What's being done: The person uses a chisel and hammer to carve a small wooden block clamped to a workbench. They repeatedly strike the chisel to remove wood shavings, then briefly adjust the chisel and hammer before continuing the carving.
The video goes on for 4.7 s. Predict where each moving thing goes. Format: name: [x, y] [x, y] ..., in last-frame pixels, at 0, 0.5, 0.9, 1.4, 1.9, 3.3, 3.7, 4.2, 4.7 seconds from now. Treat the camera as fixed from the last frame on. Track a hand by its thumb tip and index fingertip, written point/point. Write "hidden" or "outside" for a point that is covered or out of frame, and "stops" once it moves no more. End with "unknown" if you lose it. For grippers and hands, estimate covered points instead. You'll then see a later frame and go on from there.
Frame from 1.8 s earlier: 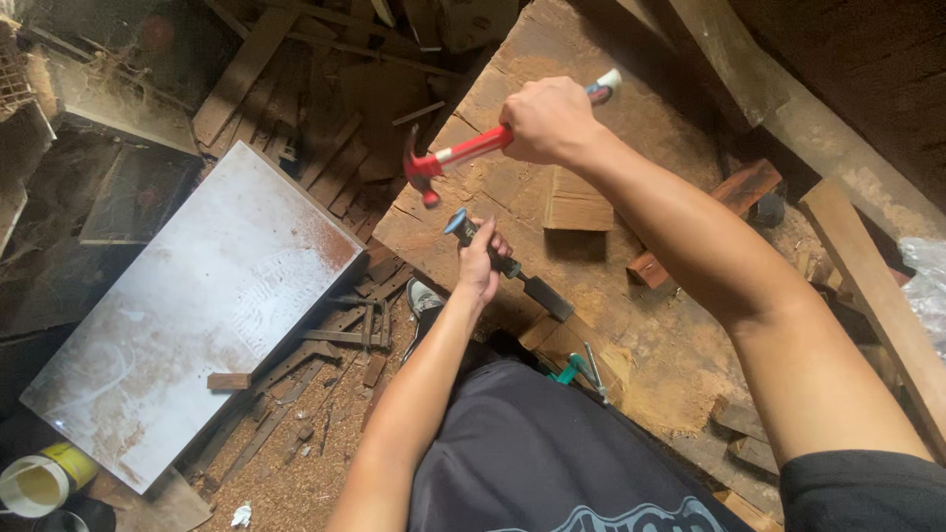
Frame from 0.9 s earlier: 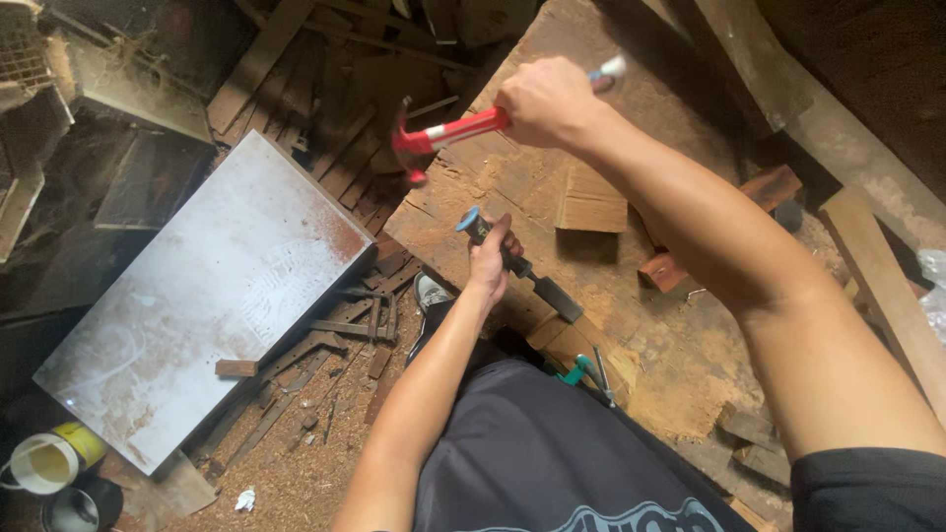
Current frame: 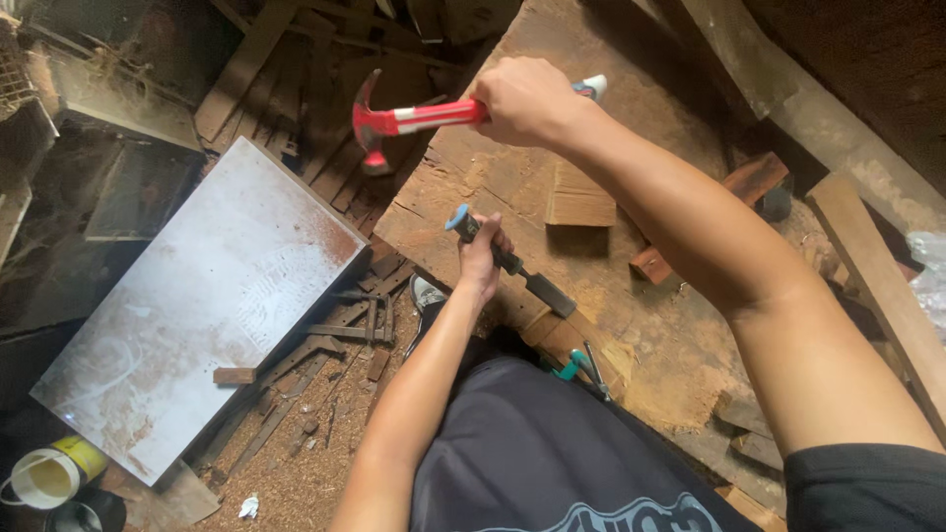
red claw hammer: [464, 111] [492, 134] [483, 110] [493, 125] [495, 138] [479, 114] [489, 141] [474, 107] [491, 145]
right hand: [485, 125]/[483, 118] [518, 121]/[531, 128] [501, 116]/[511, 112] [523, 122]/[528, 124] [521, 134]/[527, 131] [497, 121]/[506, 115] [502, 139]/[509, 138] [496, 111]/[489, 107] [518, 131]/[525, 131]

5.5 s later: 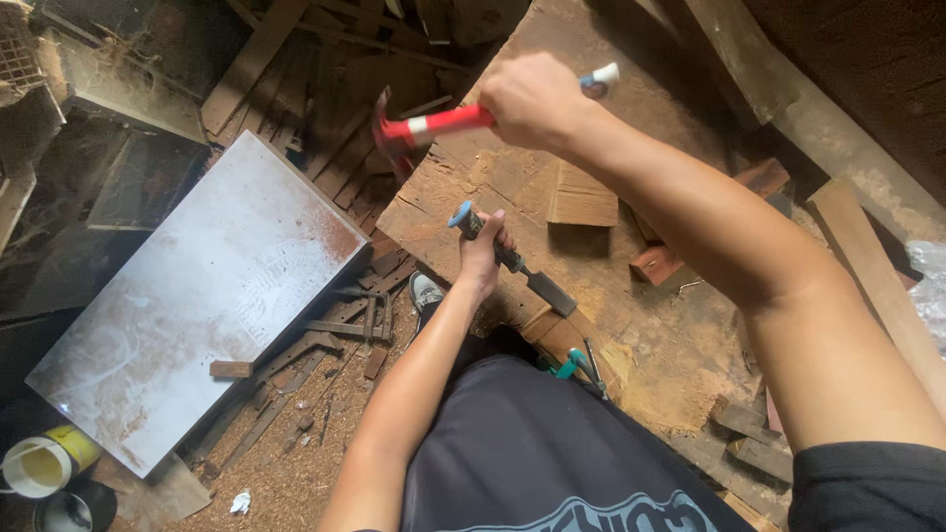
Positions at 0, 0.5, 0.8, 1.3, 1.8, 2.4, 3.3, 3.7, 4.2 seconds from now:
red claw hammer: [473, 117] [491, 106] [486, 124] [482, 107] [488, 130] [505, 134] [570, 199] [610, 245] [662, 349]
chisel with black and blue handle: [511, 260] [517, 260] [517, 265] [516, 257] [516, 259] [513, 259] [543, 257] [572, 263] [625, 274]
left hand: [502, 215]/[494, 229] [502, 215]/[493, 226] [502, 212]/[494, 227] [504, 216]/[494, 224] [503, 212]/[495, 226] [503, 211]/[495, 224] [490, 227]/[481, 205] [514, 237]/[515, 203] [577, 262]/[569, 214]
right hand: [500, 112]/[502, 114] [521, 102]/[522, 105] [517, 107]/[517, 111] [510, 112]/[516, 114] [517, 133]/[523, 126] [537, 137]/[537, 133] [570, 238]/[574, 223] [591, 293]/[596, 274] [645, 390]/[646, 371]

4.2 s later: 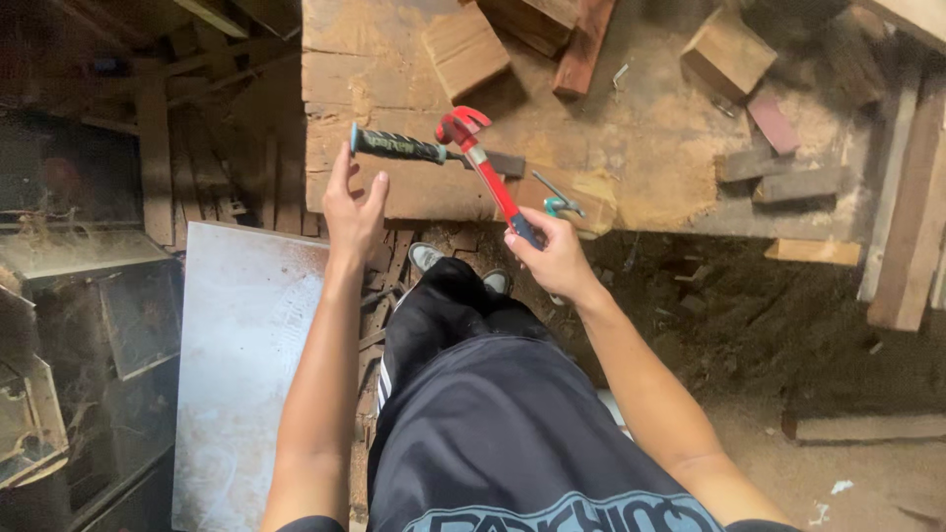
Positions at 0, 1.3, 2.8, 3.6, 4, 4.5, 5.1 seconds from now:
red claw hammer: [498, 192] [565, 244] [323, 189] [323, 217] [319, 205] [315, 218] [300, 209]
chisel with black and blue handle: [438, 152] [493, 178] [455, 165] [450, 160] [446, 157] stops
left hand: [383, 174]/[344, 140] [416, 178]/[407, 165] [326, 184]/[341, 200] [322, 215]/[340, 234] [317, 208]/[335, 227] [313, 219]/[327, 244] [302, 209]/[318, 233]
right hand: [509, 238]/[505, 222] [576, 275]/[566, 258] [395, 166]/[398, 141] [388, 168]/[399, 150] [382, 163]/[393, 154] [374, 163]/[387, 150] [372, 163]/[387, 150]

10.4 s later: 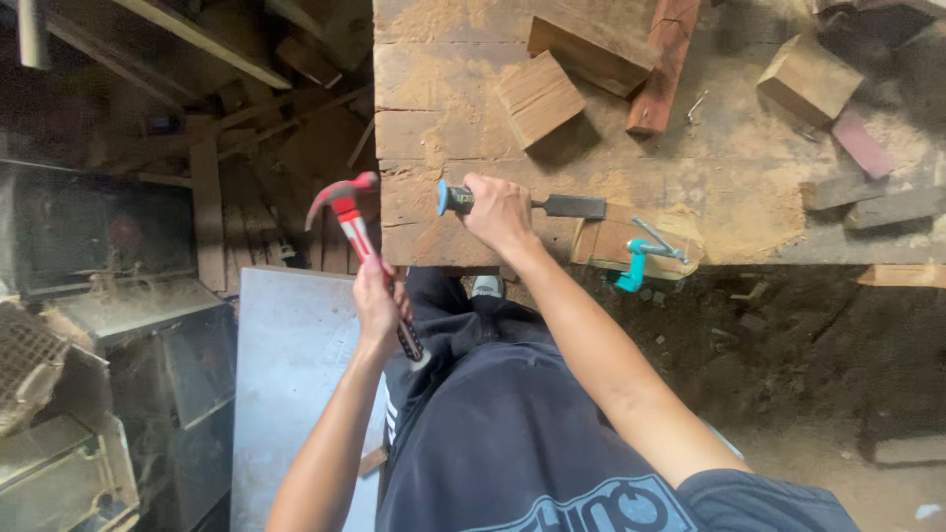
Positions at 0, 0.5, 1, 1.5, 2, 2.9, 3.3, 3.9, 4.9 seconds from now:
red claw hammer: [370, 259] [385, 261] [389, 262] [388, 268] [381, 258] [604, 289] [773, 311] outside [863, 358]
chisel with black and blue handle: [523, 202] [521, 207] [515, 206] [514, 205] [511, 202] [700, 146] stops
left hand: [366, 260]/[387, 276] [393, 259]/[406, 282] [395, 257]/[408, 282] [391, 263]/[404, 289] [379, 268]/[402, 271] [615, 314]/[611, 292] [806, 339]/[799, 312] [804, 301]/[790, 286] [679, 272]/[663, 257]
right hand: [460, 199]/[468, 193] [458, 199]/[466, 192] [466, 201]/[465, 193] [465, 201]/[464, 193] [462, 210]/[460, 186] [589, 352]/[575, 318] [726, 370]/[715, 330] outside [876, 374]/[871, 358]

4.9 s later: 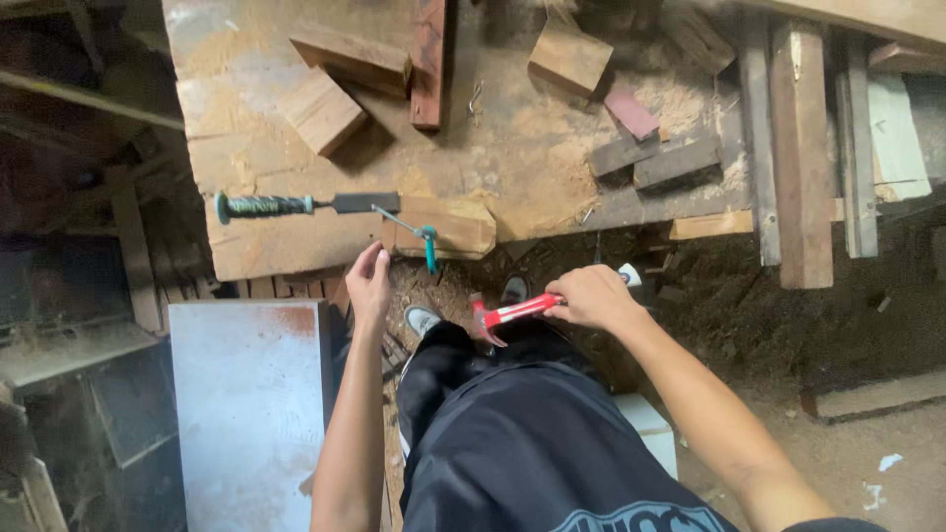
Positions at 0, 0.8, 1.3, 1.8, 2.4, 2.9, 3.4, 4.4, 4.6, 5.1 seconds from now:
red claw hammer: [541, 303] [538, 291] [550, 298] [537, 286] [545, 263] [471, 178] [411, 164] [392, 148] [396, 129] [368, 126]
chisel with black and blue handle: [307, 205] [329, 204] [330, 177] stops
left hand: [385, 252]/[381, 242] [359, 222]/[359, 213] [392, 217]/[381, 192] [403, 206]/[395, 182] [377, 224]/[356, 199] [346, 299]/[345, 288] [330, 306]/[328, 293] [336, 292]/[334, 282] [298, 289]/[300, 280] [305, 277]/[308, 268]
right hand: [549, 316]/[555, 301] [536, 306]/[544, 293] [550, 312]/[560, 301] [537, 299]/[548, 281] [556, 272]/[563, 284] [480, 190]/[486, 191] [414, 179]/[419, 177] [403, 160]/[408, 161] [400, 145]/[408, 145] [366, 135]/[374, 138]

